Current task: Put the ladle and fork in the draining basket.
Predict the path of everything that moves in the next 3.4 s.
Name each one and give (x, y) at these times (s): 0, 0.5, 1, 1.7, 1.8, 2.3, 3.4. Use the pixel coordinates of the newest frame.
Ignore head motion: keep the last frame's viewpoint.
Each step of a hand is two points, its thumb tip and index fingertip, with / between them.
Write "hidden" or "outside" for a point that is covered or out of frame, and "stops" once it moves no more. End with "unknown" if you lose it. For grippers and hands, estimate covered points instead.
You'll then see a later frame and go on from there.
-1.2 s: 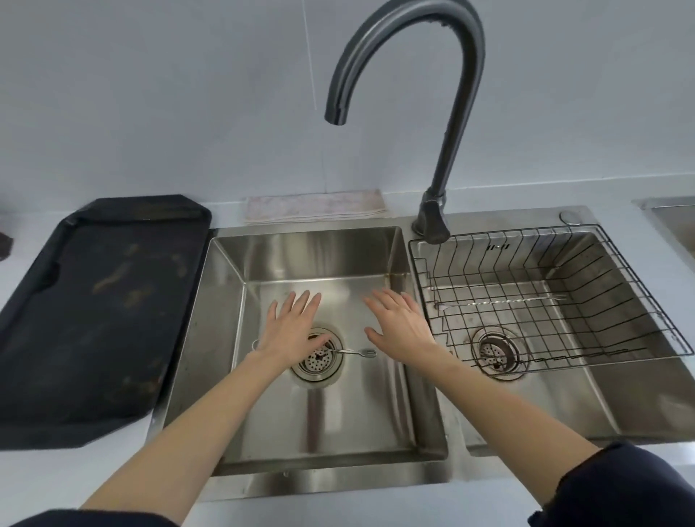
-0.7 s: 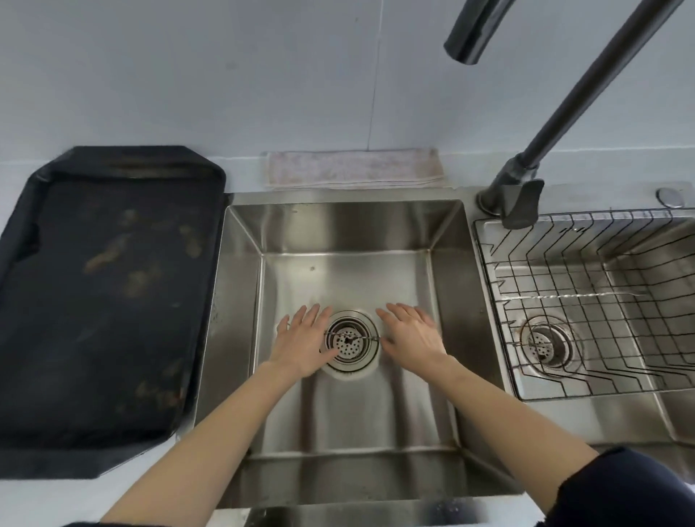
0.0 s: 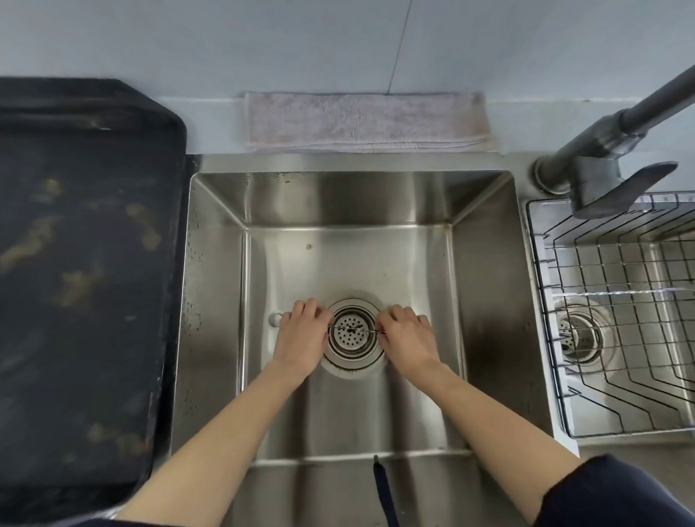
long twisted metal spoon with fork end: (347, 329) (351, 330) (371, 330) (547, 363) (601, 366) outside (647, 340)
left hand: (325, 325)/(330, 310) (325, 320)/(327, 313) (335, 324)/(335, 311) (510, 355)/(498, 335) (556, 358)/(541, 336) (671, 359)/(654, 341) (598, 334)/(590, 326)
right hand: (385, 328)/(379, 318) (382, 321)/(382, 314) (418, 315)/(409, 304) (611, 370)/(618, 363) (652, 376)/(657, 369) outside (690, 327)/(672, 321)

